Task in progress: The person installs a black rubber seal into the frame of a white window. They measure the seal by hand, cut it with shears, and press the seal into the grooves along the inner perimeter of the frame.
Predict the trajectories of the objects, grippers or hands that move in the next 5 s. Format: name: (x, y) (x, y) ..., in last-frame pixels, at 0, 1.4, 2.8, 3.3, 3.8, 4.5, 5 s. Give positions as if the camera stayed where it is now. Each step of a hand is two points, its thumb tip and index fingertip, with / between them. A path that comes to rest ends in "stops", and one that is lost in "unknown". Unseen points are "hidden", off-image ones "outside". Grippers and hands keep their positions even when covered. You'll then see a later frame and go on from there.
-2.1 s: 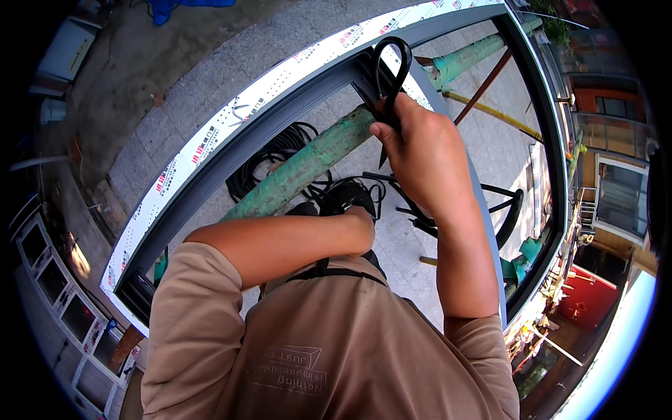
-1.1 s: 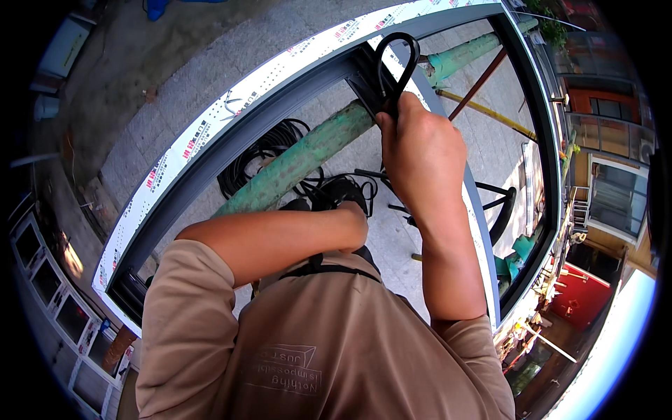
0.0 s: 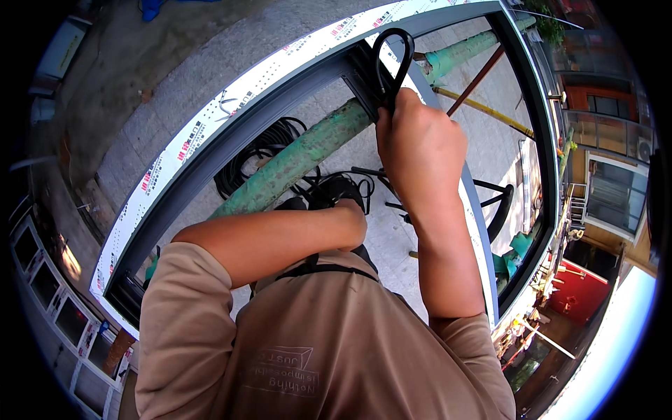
black-handled shears: (386, 89) (380, 93) (405, 34) (397, 35) (402, 30) (409, 20) (409, 20)
left hand: (337, 245)/(338, 237) (329, 243)/(339, 237) (337, 246)/(330, 231) (334, 249)/(329, 233) (335, 247)/(328, 232) (327, 246)/(331, 236) (341, 242)/(354, 232)
right hand: (395, 114)/(403, 121) (377, 115)/(390, 122) (404, 12)/(404, 29) (407, 15)/(410, 31) (418, 17)/(417, 26) (342, 115)/(352, 99) (344, 85)/(351, 81)

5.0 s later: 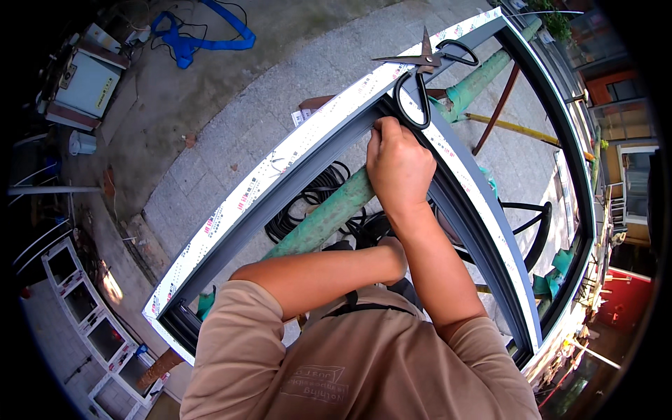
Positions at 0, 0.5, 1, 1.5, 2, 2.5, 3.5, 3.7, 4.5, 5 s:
black rubber seal strip: (352, 226) (310, 205) (313, 204) (313, 206) (319, 205) (317, 202) (316, 206) (313, 206) (314, 215) (312, 215)
left hand: (387, 278)/(399, 268) (404, 273)/(419, 267) (406, 277)/(420, 271) (404, 282)/(416, 275) (400, 286)/(410, 278) (392, 288)/(400, 277) (387, 275)/(399, 270) (387, 276)/(401, 265) (392, 284)/(393, 274) (393, 284)/(394, 273)
right hand: (377, 133)/(382, 128) (380, 130)/(384, 130) (388, 137)/(394, 135) (384, 136)/(391, 128) (380, 129)/(387, 128) (391, 170)/(399, 172) (383, 130)/(390, 127) (381, 126)/(387, 125) (386, 131)/(389, 134) (384, 129)/(386, 133)

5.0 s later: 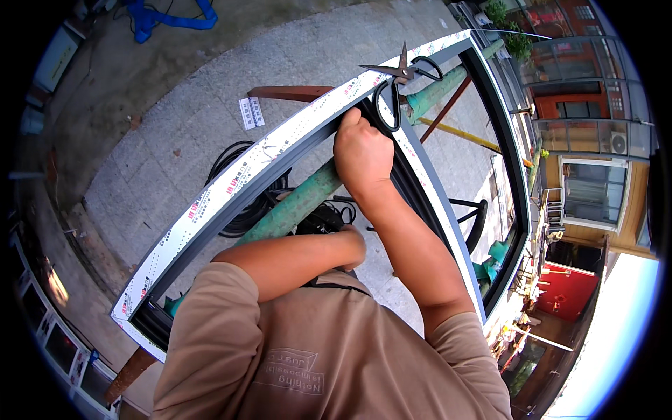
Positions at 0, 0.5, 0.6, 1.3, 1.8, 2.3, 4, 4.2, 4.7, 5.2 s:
black rubber seal strip: (265, 204) (266, 202) (265, 202) (300, 206) (307, 213) (296, 257) (375, 279) (396, 295) (353, 249) (313, 314)
left hand: (344, 270)/(343, 260) (348, 267)/(353, 257) (347, 267)/(352, 257) (334, 252)/(328, 239) (348, 254)/(341, 241) (335, 299)/(318, 284) (307, 311)/(304, 285) (323, 323)/(316, 313) (319, 322)/(303, 321) (317, 321)/(308, 314)
right hand: (351, 127)/(353, 130) (351, 173)/(360, 172) (355, 173)/(365, 173) (337, 165)/(337, 125) (323, 153)/(331, 117) (334, 139)/(344, 111) (548, 246)/(521, 228) (578, 256)/(564, 241) (462, 282)/(452, 257) (318, 323)/(287, 299)

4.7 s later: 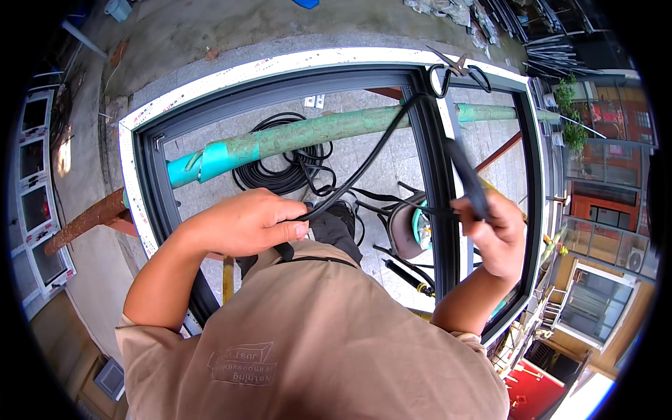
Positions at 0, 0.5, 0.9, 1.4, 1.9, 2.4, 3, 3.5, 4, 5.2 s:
black rubber seal strip: (376, 153) (300, 238) (310, 237) (403, 171) (368, 207) (347, 212) (325, 210) (321, 193) (315, 173) (312, 178)
left hand: (305, 232)/(288, 233) (300, 245)/(294, 239) (309, 251)/(309, 238) (313, 228)/(304, 228) (310, 235)/(301, 230) (304, 226)/(293, 225) (300, 224)/(289, 221) (296, 200)/(290, 199) (286, 176)/(281, 161) (296, 187)/(305, 175)
right hand: (473, 233)/(466, 212) (299, 252)/(284, 203) (313, 254)/(297, 212) (570, 196)/(555, 195) (439, 207)/(438, 182) (406, 224)/(403, 196) (349, 217)/(346, 200) (343, 199)/(342, 178) (351, 193)/(352, 184) (312, 197)/(318, 192)

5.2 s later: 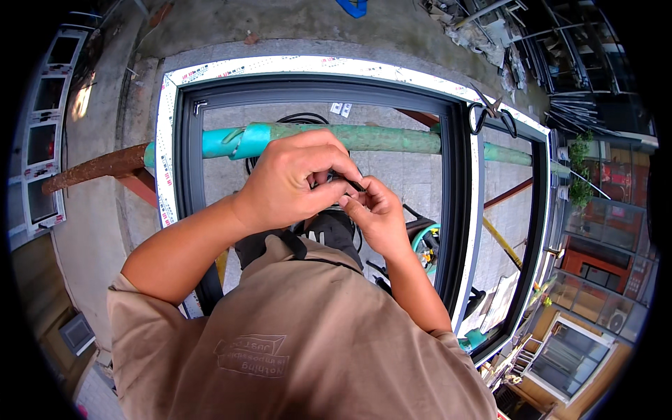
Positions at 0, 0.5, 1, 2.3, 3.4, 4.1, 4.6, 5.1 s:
black rubber seal strip: (350, 182) (336, 171) (338, 166) (407, 110) (410, 108) stops
left hand: (338, 186)/(352, 177) (338, 173)/(337, 166) (332, 168)/(326, 173) (390, 108)/(401, 102) (393, 110)/(401, 104) stops
right hand: (341, 200)/(347, 196) (318, 205)/(327, 202) (336, 177)/(336, 176) (393, 134)/(423, 114) (403, 126)/(426, 114) (395, 131)/(429, 122) (394, 128)/(423, 119) (400, 127)/(431, 115)

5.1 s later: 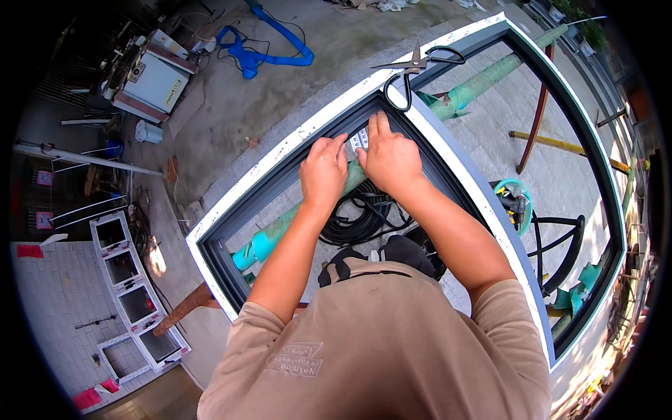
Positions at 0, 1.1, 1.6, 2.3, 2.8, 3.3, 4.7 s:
black rubber seal strip: (356, 130) (355, 129) (352, 132) (314, 176) (306, 179) (302, 177) (283, 189)
left hand: (343, 147)/(345, 137) (346, 146)/(346, 135) (346, 149)/(345, 135) (274, 225)/(273, 213) (270, 214)/(266, 208) (271, 212)/(265, 208) (264, 213)/(260, 207)
right hand: (362, 151)/(377, 118) (369, 145)/(369, 122) (369, 148)/(365, 125) (375, 145)/(365, 125) (380, 144)/(361, 128) (369, 151)/(354, 135) (322, 187)/(316, 163)

